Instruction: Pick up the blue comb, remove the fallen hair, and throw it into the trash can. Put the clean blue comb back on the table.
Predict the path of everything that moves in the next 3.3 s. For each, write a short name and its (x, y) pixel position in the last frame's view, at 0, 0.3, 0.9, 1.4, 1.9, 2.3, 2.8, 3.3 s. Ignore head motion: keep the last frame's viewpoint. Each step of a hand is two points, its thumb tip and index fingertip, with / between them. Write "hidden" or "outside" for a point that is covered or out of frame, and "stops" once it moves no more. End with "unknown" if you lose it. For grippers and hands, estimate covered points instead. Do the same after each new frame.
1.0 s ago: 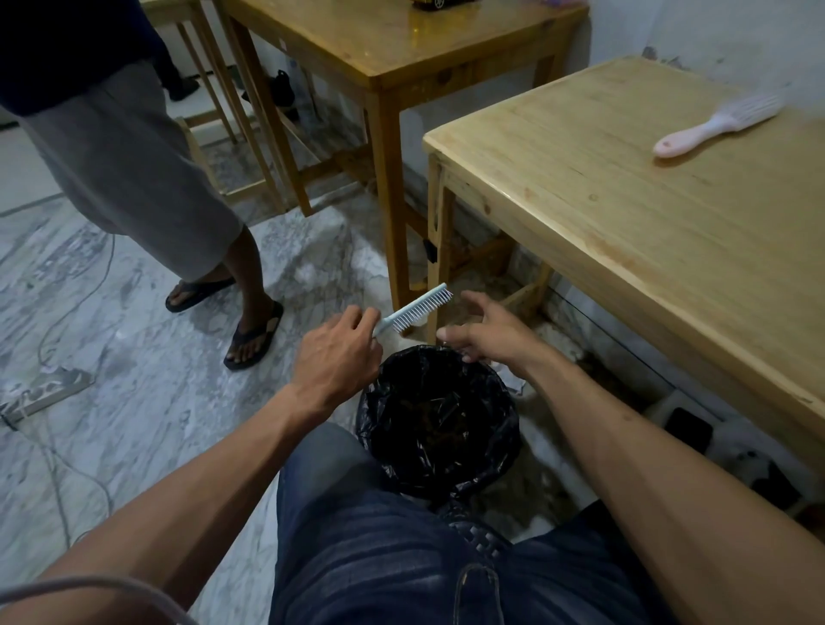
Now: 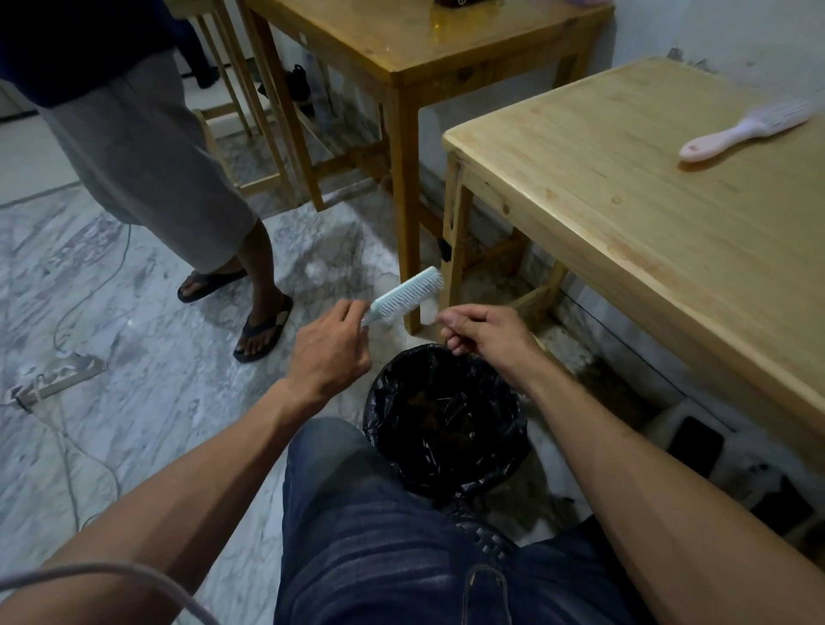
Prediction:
light blue comb: (385, 307) (362, 317) (370, 276) (456, 173) (765, 120) outside (816, 144) (812, 141)
left hand: (366, 332)/(365, 310) (346, 337)/(342, 326) (362, 297)/(353, 289) (446, 202)/(440, 197) (752, 152)/(722, 132) (819, 166)/(791, 161) (812, 166)/(788, 159) (804, 166)/(782, 158)
right hand: (445, 320)/(436, 320) (464, 338)/(450, 330) (434, 296)/(448, 281) (482, 149)/(482, 155) outside/(818, 103) outside outside outside

